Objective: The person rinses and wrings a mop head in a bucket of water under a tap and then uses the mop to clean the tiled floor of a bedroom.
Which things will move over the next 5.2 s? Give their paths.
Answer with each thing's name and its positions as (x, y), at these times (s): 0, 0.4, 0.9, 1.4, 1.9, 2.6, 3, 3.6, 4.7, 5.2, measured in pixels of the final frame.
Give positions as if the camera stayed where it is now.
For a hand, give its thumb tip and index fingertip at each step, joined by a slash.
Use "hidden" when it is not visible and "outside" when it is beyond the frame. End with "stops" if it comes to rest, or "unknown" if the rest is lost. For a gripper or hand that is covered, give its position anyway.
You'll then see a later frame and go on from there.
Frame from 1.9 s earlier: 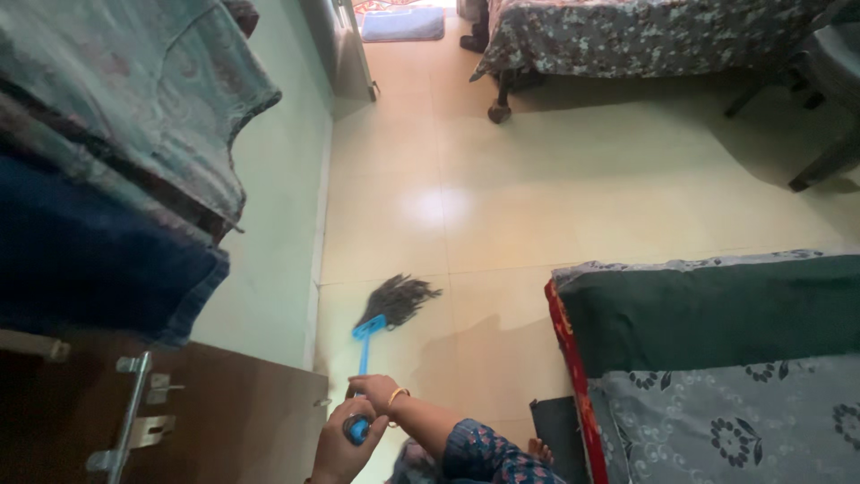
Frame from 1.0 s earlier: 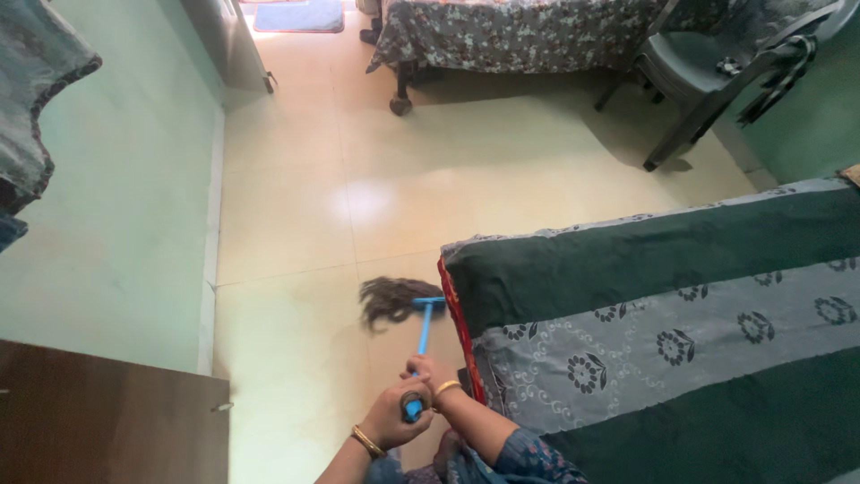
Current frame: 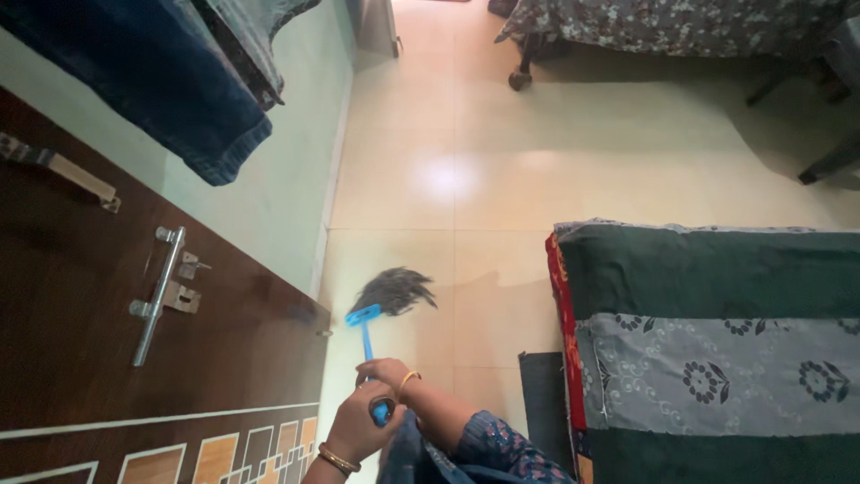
string mop with blue handle: (365, 327) (419, 340) (585, 356) (522, 344) (356, 375) (536, 354) (567, 354) (381, 367) (523, 364) (395, 339)
left hand: (404, 410)/(392, 406) (478, 410)/(468, 403) (573, 422)/(574, 413) (486, 416)/(480, 408) (364, 427)/(356, 406) (538, 443)/(534, 431) (549, 438)/(550, 427) (382, 480)/(373, 474) (547, 443)/(540, 429) (436, 435)/(432, 419)
right hand: (366, 382)/(358, 379) (427, 390)/(420, 388) (541, 389)/(541, 381) (467, 375)/(464, 370) (341, 411)/(333, 394) (504, 391)/(505, 383) (533, 392)/(531, 382) (359, 434)/(356, 424) (503, 389)/(502, 381) (400, 386)/(390, 374)

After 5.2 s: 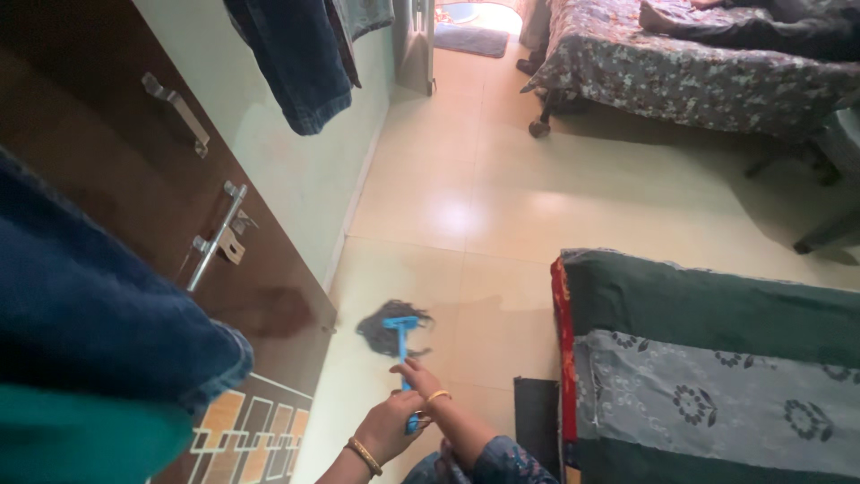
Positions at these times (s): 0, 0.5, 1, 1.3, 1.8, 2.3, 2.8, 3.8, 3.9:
string mop with blue handle: (402, 335) (378, 309) (404, 263) (457, 233) (561, 246) (465, 231) (430, 221) (527, 172) (526, 170)
left hand: (428, 423)/(426, 409) (437, 394)/(426, 361) (457, 353)/(451, 330) (472, 343)/(466, 326) (501, 315)/(498, 303) (483, 299)/(485, 265) (476, 284)/(481, 269) (545, 230)/(543, 216) (544, 221)/(544, 208)
right hand: (398, 386)/(391, 373) (409, 351)/(399, 360) (440, 296)/(442, 301) (490, 267)/(490, 271) (546, 286)/(541, 288) (474, 279)/(466, 277) (446, 274)/(442, 258) (523, 234)/(516, 228) (521, 230)/(516, 227)

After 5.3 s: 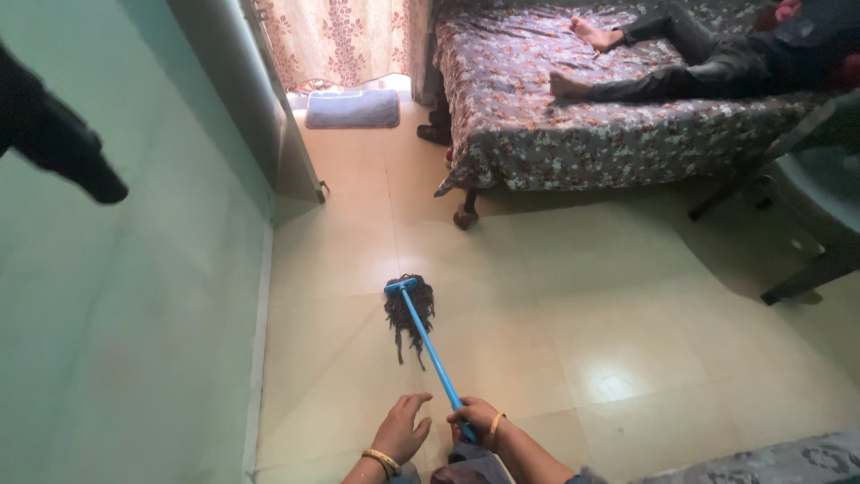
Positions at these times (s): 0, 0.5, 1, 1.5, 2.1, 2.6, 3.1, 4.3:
string mop with blue handle: (411, 309) (410, 247) (403, 225) (386, 182) (377, 148) (371, 97) (392, 121) (405, 106)
left hand: (428, 421)/(429, 396) (445, 327)/(438, 313) (429, 294)/(426, 290) (379, 262)/(377, 259) (386, 220)/(384, 217) (377, 182)/(373, 181) (388, 164)/(387, 163) (387, 176)/(384, 176)
right hand: (445, 410)/(443, 403) (441, 308)/(435, 302) (431, 281)/(424, 276) (406, 241)/(409, 237) (410, 213)/(408, 204) (402, 141)/(401, 139) (442, 187)/(438, 179) (444, 161)/(440, 154)

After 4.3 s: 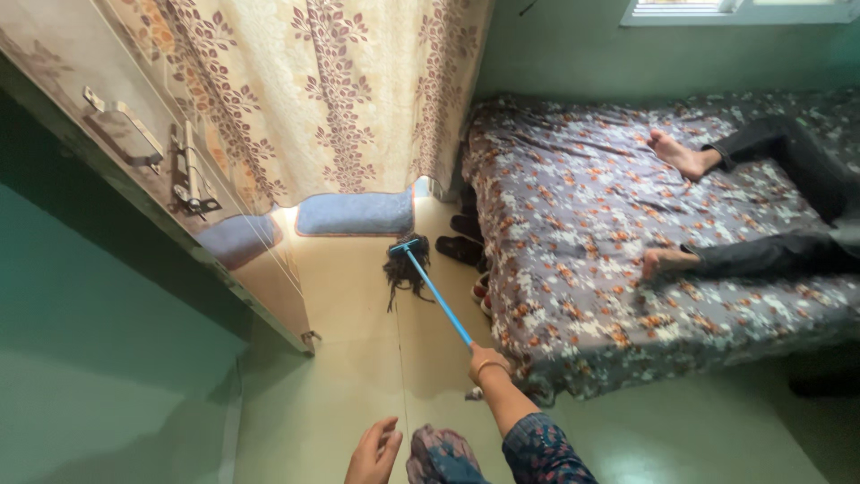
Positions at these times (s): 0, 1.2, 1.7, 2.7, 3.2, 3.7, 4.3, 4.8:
string mop with blue handle: (422, 273) (441, 358) (395, 261) (332, 273) (319, 278) (341, 333) (323, 324) (326, 271)
left hand: (397, 432)/(394, 417) (426, 481)/(424, 460) (388, 424)/(383, 410) (367, 429)/(360, 416) (358, 439)/(350, 426) (405, 424)/(401, 402) (391, 440)/(387, 423) (383, 428)/(367, 406)
right hand: (479, 364)/(472, 343) outside/(502, 465) (436, 352)/(435, 332) (392, 349)/(390, 336) (378, 352)/(377, 340) (428, 424)/(418, 406) (353, 423)/(355, 411) (350, 337)/(352, 329)

